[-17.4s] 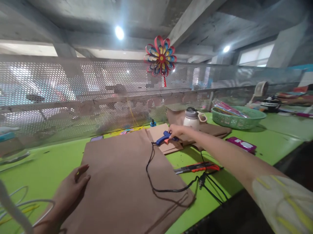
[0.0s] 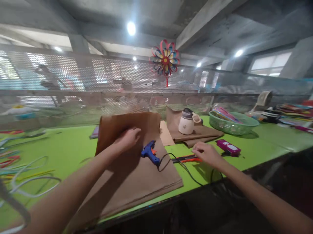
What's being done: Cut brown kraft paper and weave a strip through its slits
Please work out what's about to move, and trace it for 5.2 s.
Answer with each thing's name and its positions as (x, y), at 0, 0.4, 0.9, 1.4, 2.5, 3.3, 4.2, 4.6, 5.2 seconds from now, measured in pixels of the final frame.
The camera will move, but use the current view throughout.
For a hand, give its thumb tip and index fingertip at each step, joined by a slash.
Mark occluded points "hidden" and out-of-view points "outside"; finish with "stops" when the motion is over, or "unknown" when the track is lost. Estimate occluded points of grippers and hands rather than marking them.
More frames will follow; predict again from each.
blue hot glue gun with black cord: (149, 151) (146, 158) (146, 157) (172, 133) (175, 135) stops
stack of brown kraft paper sheets: hidden (131, 171) (131, 171) (131, 171) (137, 169) (144, 162) (137, 162) (136, 162) (140, 162)
right hand: (194, 150)/(196, 156) (149, 152)/(153, 153) (152, 162)/(148, 152) (167, 128)/(168, 126) (159, 142)/(159, 142) (162, 132)/(163, 132) (152, 167)/(150, 159) (140, 195)/(135, 169) (146, 141)/(151, 134)

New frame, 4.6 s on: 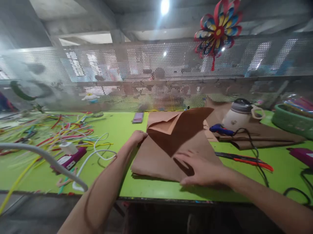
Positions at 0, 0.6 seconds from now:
right hand: (183, 181)/(175, 155) (184, 129)/(188, 123)

